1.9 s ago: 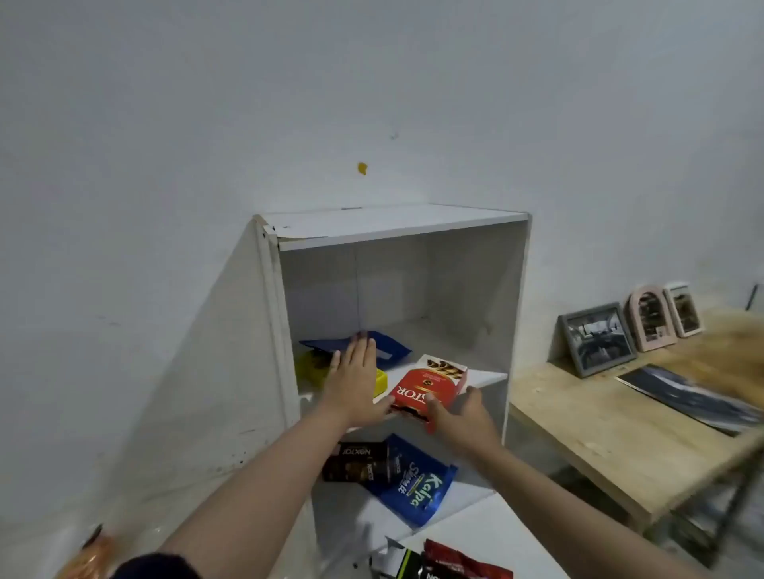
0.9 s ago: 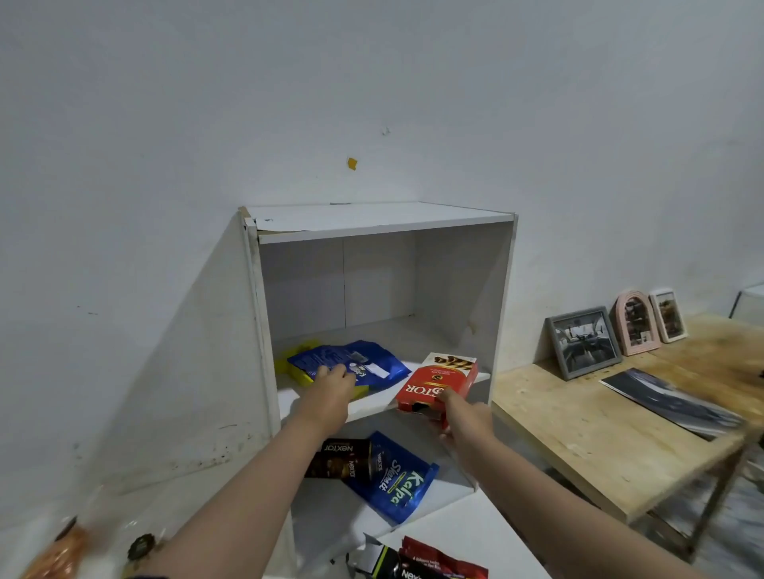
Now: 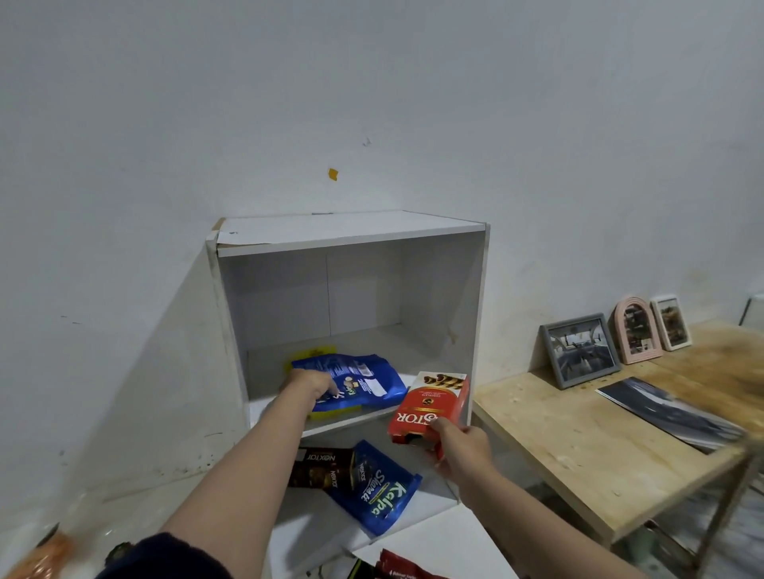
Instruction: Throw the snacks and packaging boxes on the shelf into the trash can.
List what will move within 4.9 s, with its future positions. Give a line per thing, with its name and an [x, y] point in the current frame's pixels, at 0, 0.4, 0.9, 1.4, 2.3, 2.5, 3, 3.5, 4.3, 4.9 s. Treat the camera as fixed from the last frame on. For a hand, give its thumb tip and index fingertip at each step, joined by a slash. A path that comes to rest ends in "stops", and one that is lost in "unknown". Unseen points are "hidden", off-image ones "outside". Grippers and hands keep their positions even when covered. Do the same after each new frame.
red Astor wafer box: [429, 407] [421, 405] [420, 430] [260, 571] hidden hidden hidden hidden hidden hidden
blue snack pouches with yellow box: [346, 381] [363, 382] [346, 426] outside hidden hidden hidden hidden hidden hidden
left hand: [341, 399]/[323, 394] [365, 406]/[349, 394] [350, 456]/[334, 438] outside unknown
right hand: [430, 418]/[438, 425] [430, 420]/[440, 427] [442, 465]/[449, 461] outside unknown

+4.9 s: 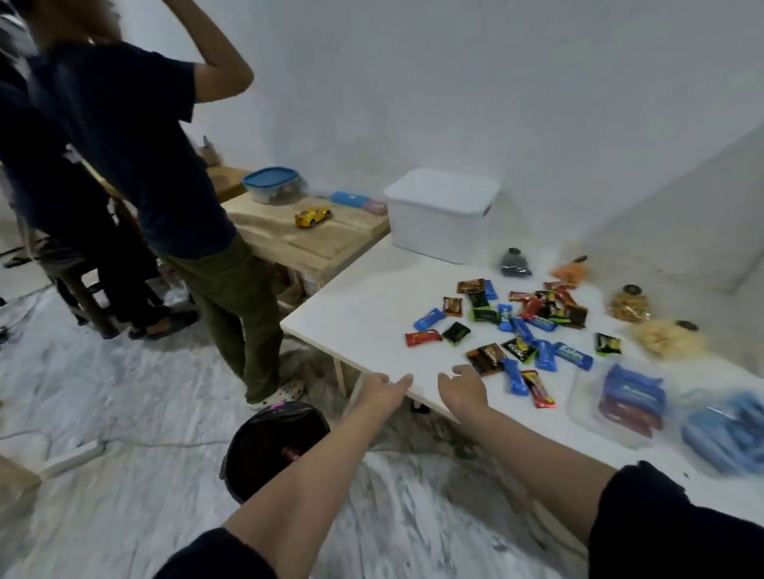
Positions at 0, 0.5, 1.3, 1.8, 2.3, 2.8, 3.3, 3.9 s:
left hand: [411, 371]/[390, 379] [750, 459]/[719, 458] outside outside outside outside outside outside
right hand: [443, 373]/[455, 369] outside outside outside outside outside outside outside

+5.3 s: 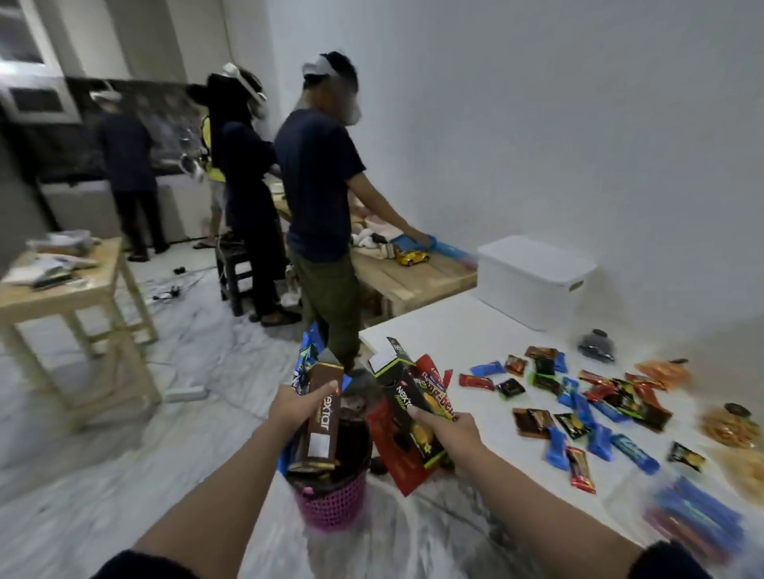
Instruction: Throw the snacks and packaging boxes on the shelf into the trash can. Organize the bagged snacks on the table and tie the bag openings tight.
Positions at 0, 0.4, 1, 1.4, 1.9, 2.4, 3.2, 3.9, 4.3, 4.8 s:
brown Nextar box with blue Kalpa pouch: [315, 412] [264, 440] [299, 416] [305, 427] [316, 426] [306, 399] hidden hidden hidden hidden
black Nextar box with red pouch: [412, 409] [352, 435] [348, 433] [337, 454] [353, 458] [347, 467] [347, 467] hidden hidden hidden
left hand: [337, 389]/[323, 400] [282, 415]/[267, 431] [311, 399]/[296, 422] [313, 412]/[302, 437] [313, 425]/[309, 444] [322, 389]/[318, 410] [394, 324]/[389, 333] [538, 359]/[527, 375] [649, 386]/[630, 400] [762, 435]/[739, 433]
right hand: [408, 406]/[425, 417] [337, 410]/[362, 423] [334, 387]/[352, 403] [322, 406]/[338, 420] [333, 419]/[351, 425] [337, 390]/[347, 394] [412, 333]/[423, 337] [569, 396]/[580, 403] [697, 435]/[707, 443] outside

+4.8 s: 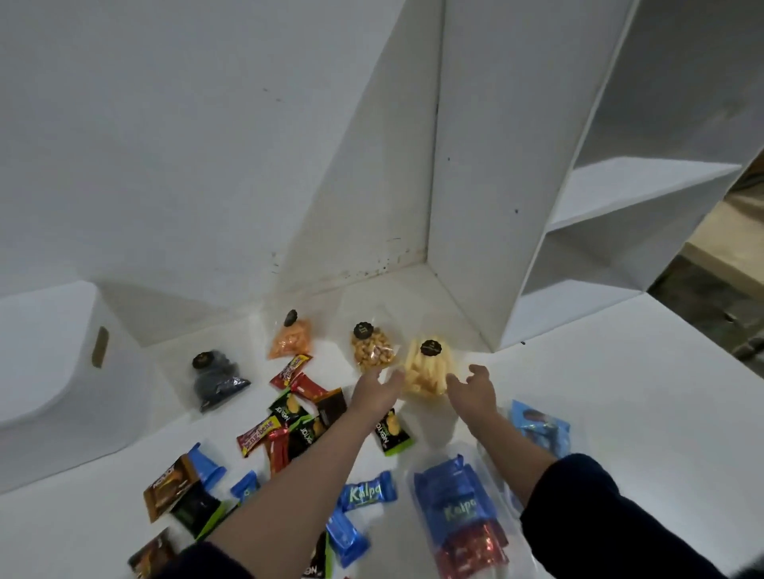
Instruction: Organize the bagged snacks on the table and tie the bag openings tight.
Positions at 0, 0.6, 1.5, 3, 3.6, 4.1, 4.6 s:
clear bag of yellow stick snacks: [429, 365] [427, 362] [389, 349] [417, 357] [411, 367] stops
left hand: [402, 366]/[383, 364] [413, 347]/[402, 367] [379, 299]/[389, 299] [415, 284]/[415, 292] [402, 292]/[400, 297] [409, 296]/[410, 300] [411, 302]/[407, 308]
right hand: [449, 374]/[471, 367] [425, 393]/[447, 355] [429, 300]/[454, 257] [427, 290]/[436, 298] [428, 297]/[430, 302] [426, 303]/[429, 307] [424, 306]/[433, 307]

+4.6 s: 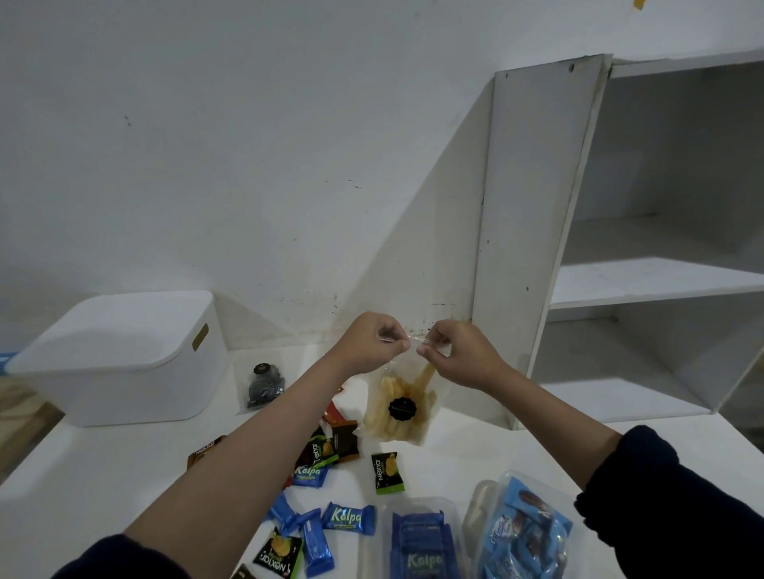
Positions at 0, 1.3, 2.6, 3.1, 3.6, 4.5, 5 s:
clear bag of yellow stick snacks: [402, 402] [407, 407] [394, 415] [421, 428] [411, 421] [418, 427] [418, 403]
left hand: [408, 341]/[404, 345] [405, 350]/[404, 352] [401, 372]/[404, 350] [405, 378]/[403, 387] [406, 394]/[407, 392] [405, 398]/[409, 401] [402, 360]/[406, 363]
right hand: [418, 347]/[427, 350] [421, 351]/[439, 359] [417, 379]/[418, 378] [408, 405]/[410, 406] [406, 411]/[409, 405] [430, 404]/[419, 414] [407, 440]/[446, 383]

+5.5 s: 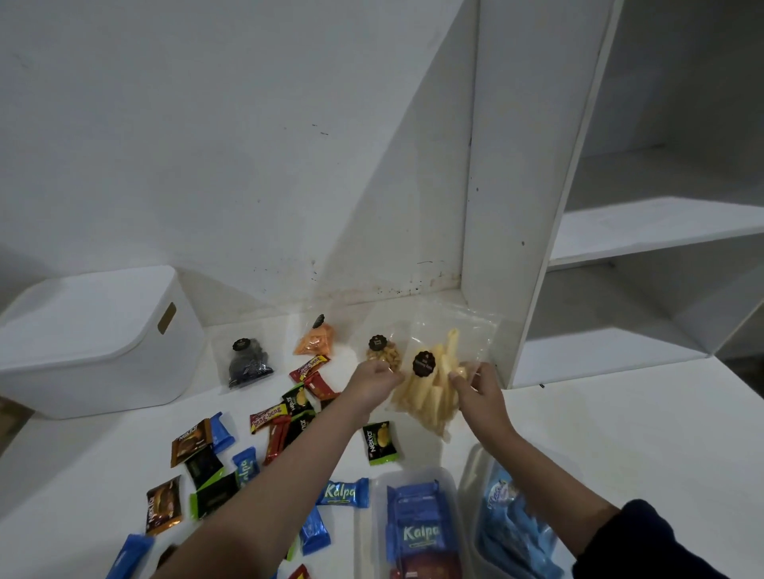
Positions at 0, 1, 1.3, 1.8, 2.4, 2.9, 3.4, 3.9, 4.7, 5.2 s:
clear bag of yellow stick snacks: [430, 382] [450, 409] stops
clear bag of golden-brown snacks: [382, 352] [389, 316] [388, 319] [395, 319] [379, 380] [347, 402] [343, 417] [326, 420] [333, 422] [324, 428]
left hand: [406, 371]/[395, 368] [380, 359]/[354, 355] [383, 376]/[362, 354] [383, 326]/[377, 319] [365, 304]/[364, 308] [352, 307]/[355, 314] [354, 312]/[358, 318] [349, 315]/[352, 321] [359, 317]/[360, 315] [356, 319]/[358, 320]
right hand: [454, 372]/[456, 370] [400, 352]/[408, 341] [391, 353]/[402, 344] [392, 342]/[409, 335] [390, 306]/[392, 303] [377, 313]/[376, 311] [368, 312]/[370, 314] [362, 318]/[366, 322] [370, 314]/[375, 321] [362, 317]/[364, 322]

